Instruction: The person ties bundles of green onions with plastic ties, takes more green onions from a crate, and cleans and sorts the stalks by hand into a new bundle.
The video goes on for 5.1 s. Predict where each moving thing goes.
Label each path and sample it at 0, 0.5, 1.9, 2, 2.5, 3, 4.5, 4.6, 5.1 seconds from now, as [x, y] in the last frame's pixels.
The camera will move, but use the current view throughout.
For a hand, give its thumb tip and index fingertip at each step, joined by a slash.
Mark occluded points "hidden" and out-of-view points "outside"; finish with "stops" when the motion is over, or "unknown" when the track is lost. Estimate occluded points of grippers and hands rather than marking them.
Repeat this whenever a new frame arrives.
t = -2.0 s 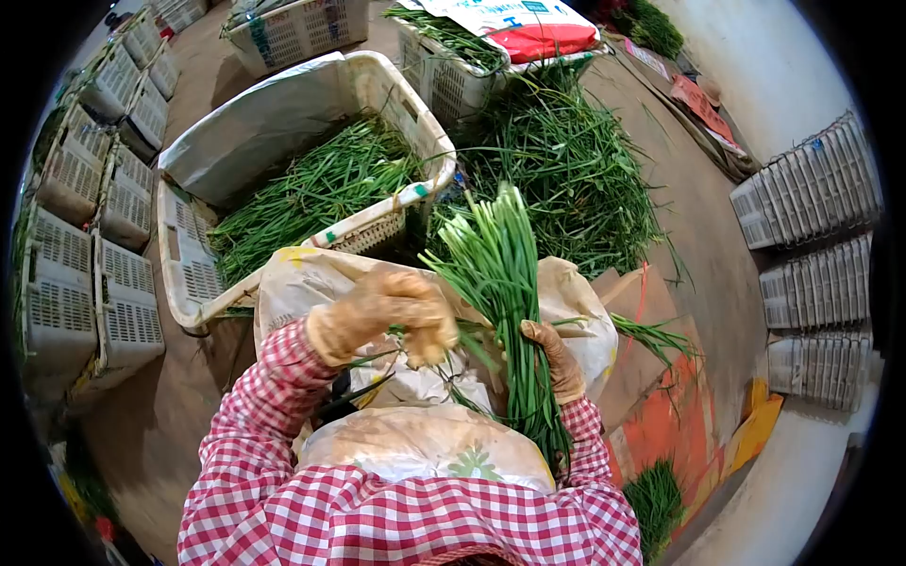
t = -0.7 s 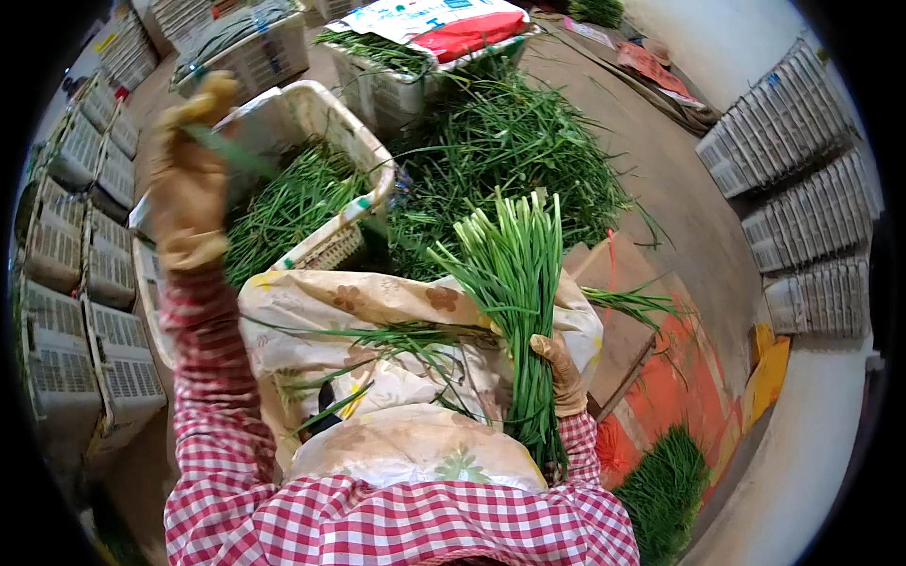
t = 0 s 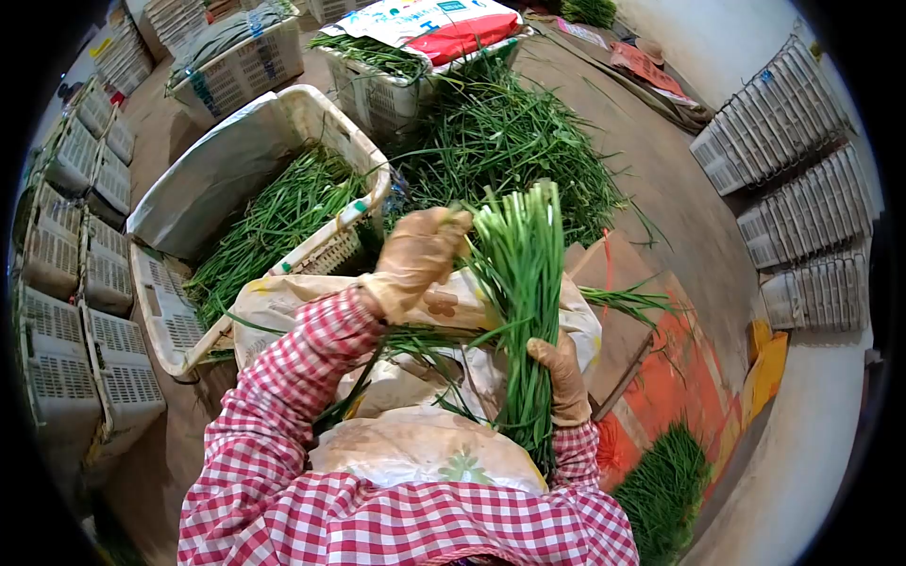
trimmed green onion bundle: [531, 314] [556, 317] [551, 319] [541, 316] [432, 304] [408, 297] hidden [429, 56] [502, 197]
left hand: [470, 216]/[469, 238] [428, 239]/[418, 248] [483, 286]/[475, 259] [469, 251]/[496, 236] [366, 228]/[399, 196] [354, 226]/[392, 200] unknown
right hand: [535, 343]/[522, 325] [567, 353]/[535, 335] [557, 348]/[539, 330] [534, 352]/[530, 323] [457, 329]/[489, 269] [427, 264]/[434, 251] unknown

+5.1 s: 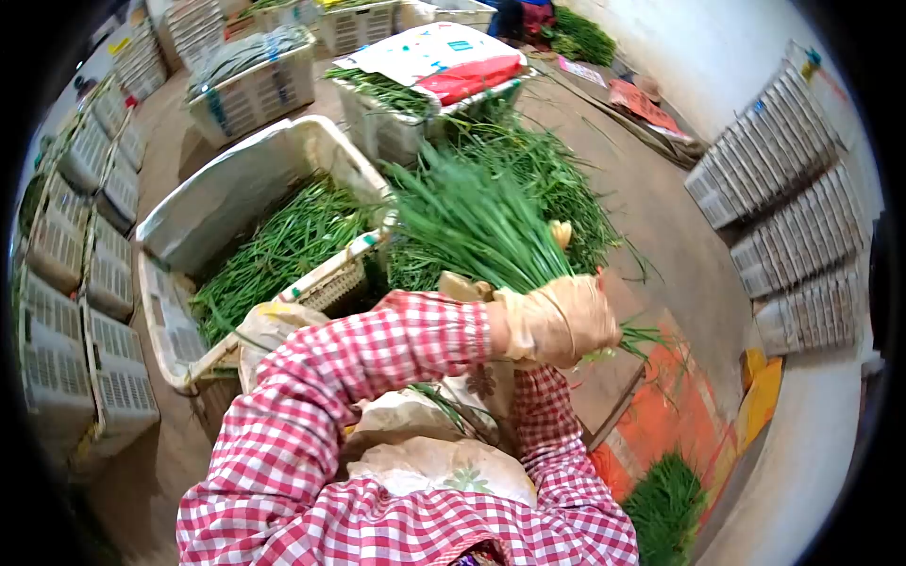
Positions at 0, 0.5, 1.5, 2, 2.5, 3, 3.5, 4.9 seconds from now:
trimmed green onion bundle: [498, 238] [717, 272] [602, 337] [596, 367] [538, 292] stops
white lined plastic crate: [259, 246] [259, 246] [259, 246] [244, 249] [257, 256] [264, 252] [268, 273] [271, 239]
left hand: [574, 349]/[589, 323] [709, 210]/[723, 164] [182, 275]/[197, 268] [171, 344]/[178, 345] [200, 279]/[201, 278] [334, 280]/[310, 246] [337, 264]/[329, 242] [338, 284]/[320, 249]
right hand: [476, 265]/[521, 227] [655, 276]/[686, 231] [591, 349]/[616, 308] [583, 324]/[603, 302] [351, 204]/[351, 187] [351, 203]/[356, 191] [365, 209]/[370, 201] [366, 204]/[365, 192]

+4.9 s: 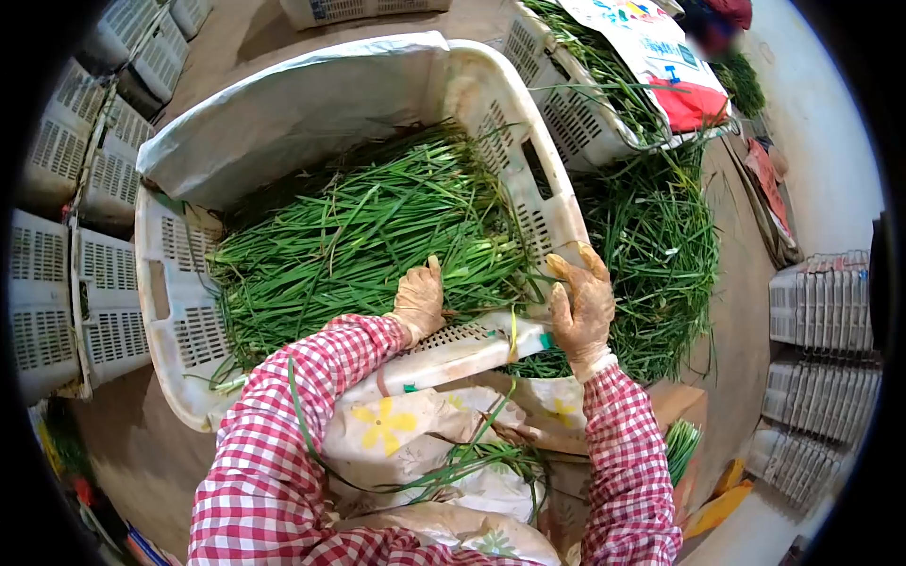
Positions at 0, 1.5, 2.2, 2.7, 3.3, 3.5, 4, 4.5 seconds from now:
bunch of untrimmed green onions: [453, 276] [347, 221] [373, 223] [358, 225] [356, 226] [347, 227] [389, 231] [426, 253]
left hand: [442, 317]/[429, 260] [343, 293]/[326, 232] [294, 242]/[280, 228] [356, 187]/[361, 174] [329, 216]/[347, 192] [343, 227]/[350, 194] [399, 224]/[405, 206] [356, 174]/[350, 155]
right hand: [559, 287]/[559, 262] [374, 226]/[429, 162] [416, 203]/[410, 197] [375, 223]/[383, 189] [378, 215]/[380, 189] [393, 220]/[394, 186] [395, 218]/[412, 166] [518, 197]/[528, 174]

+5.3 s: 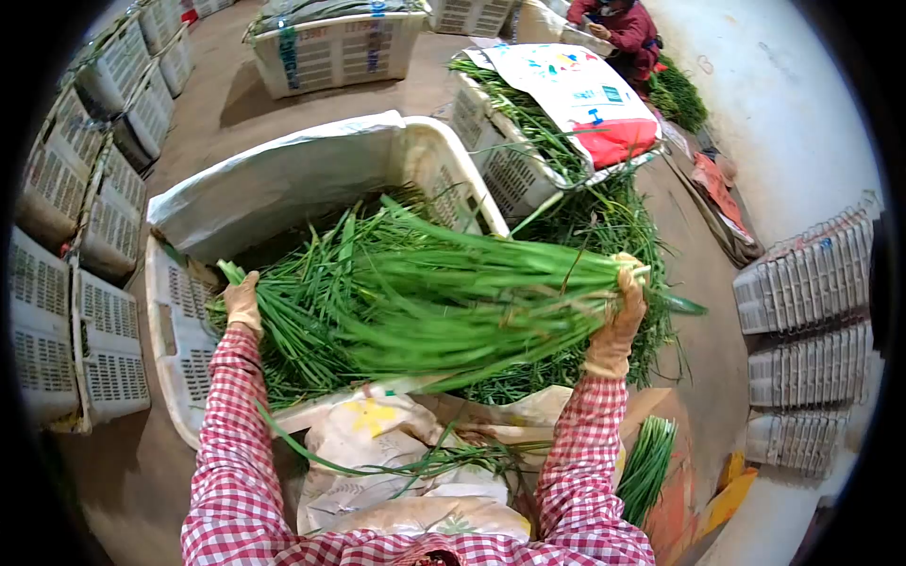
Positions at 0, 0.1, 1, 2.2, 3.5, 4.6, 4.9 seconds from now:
bunch of untrimmed green onions: [495, 304] [505, 320] [530, 332] [733, 219] [373, 536] [390, 528] [385, 524]
left hand: [252, 265]/[244, 276] [256, 260]/[234, 265] [500, 239]/[507, 241] [615, 228]/[618, 218] [336, 551]/[360, 541] [352, 556]/[377, 530] outside/[352, 508]
right hand: [621, 276]/[614, 261] [628, 297]/[631, 277] [612, 314]/[608, 297] unknown

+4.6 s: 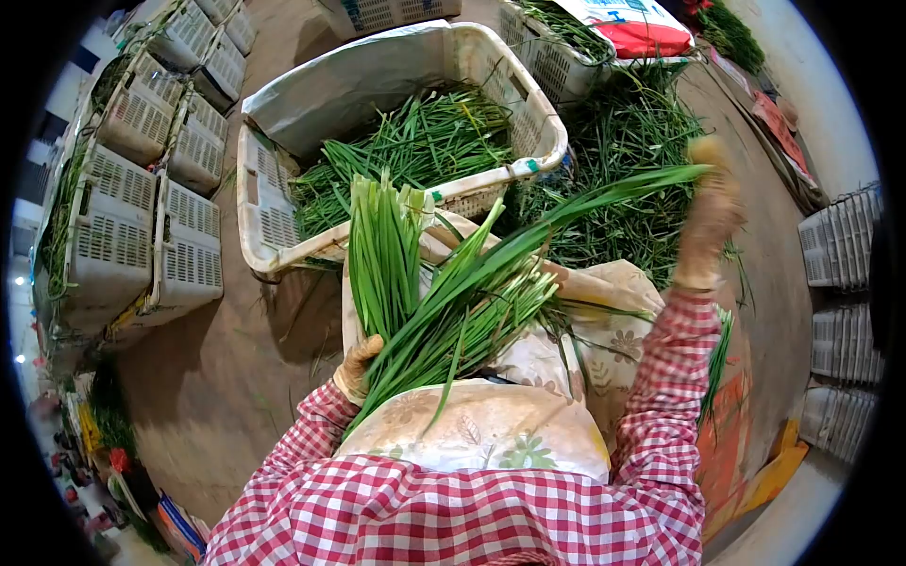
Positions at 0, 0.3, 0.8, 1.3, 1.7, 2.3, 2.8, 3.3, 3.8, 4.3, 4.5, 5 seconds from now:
trimmed green onion bundle: [718, 361] [718, 361] [718, 361] [718, 361] [692, 372] [700, 373] [713, 380] stops
bunch of untrimmed green onions: [418, 318] [414, 311] [420, 313] [444, 294] [438, 320] [433, 328] [422, 314] [422, 306] [415, 303] [422, 302] [429, 303] [403, 318]
left hand: [371, 343]/[406, 326] [380, 354]/[386, 302] [363, 335]/[398, 302] [411, 296]/[446, 274] [377, 325]/[425, 295] [377, 349]/[414, 304] [385, 352]/[423, 298] [371, 303]/[435, 288] [385, 326]/[423, 286] [383, 316]/[428, 290] [383, 322]/[421, 288] [356, 369]/[404, 337]
right hand: [710, 161]/[695, 150] [564, 200]/[546, 201] [818, 180]/[805, 139] unknown

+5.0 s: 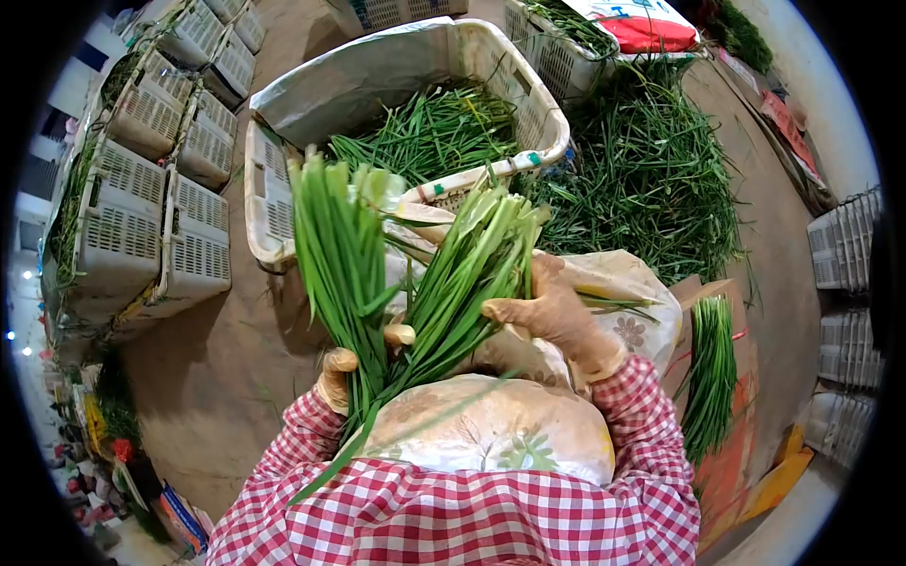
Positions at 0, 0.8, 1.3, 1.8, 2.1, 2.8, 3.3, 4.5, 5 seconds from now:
bunch of untrimmed green onions: [401, 304] [415, 305] [420, 317] [398, 311] [399, 310] [399, 308] [397, 311] [403, 311] [407, 319]
left hand: [353, 355]/[402, 324] [345, 361]/[414, 336] [339, 354]/[411, 328] [321, 353]/[388, 318] [318, 354]/[397, 317] [317, 353]/[375, 327] [317, 348]/[365, 322] [318, 350]/[353, 345] [314, 353]/[385, 328]
right hand: [493, 304]/[491, 255] [520, 297]/[529, 218] [567, 213]/[574, 217] [559, 257]/[548, 262] [655, 217]/[640, 217] [667, 162]/[662, 169] [579, 243]/[574, 258] [573, 236]/[570, 206] [544, 272]/[553, 268]

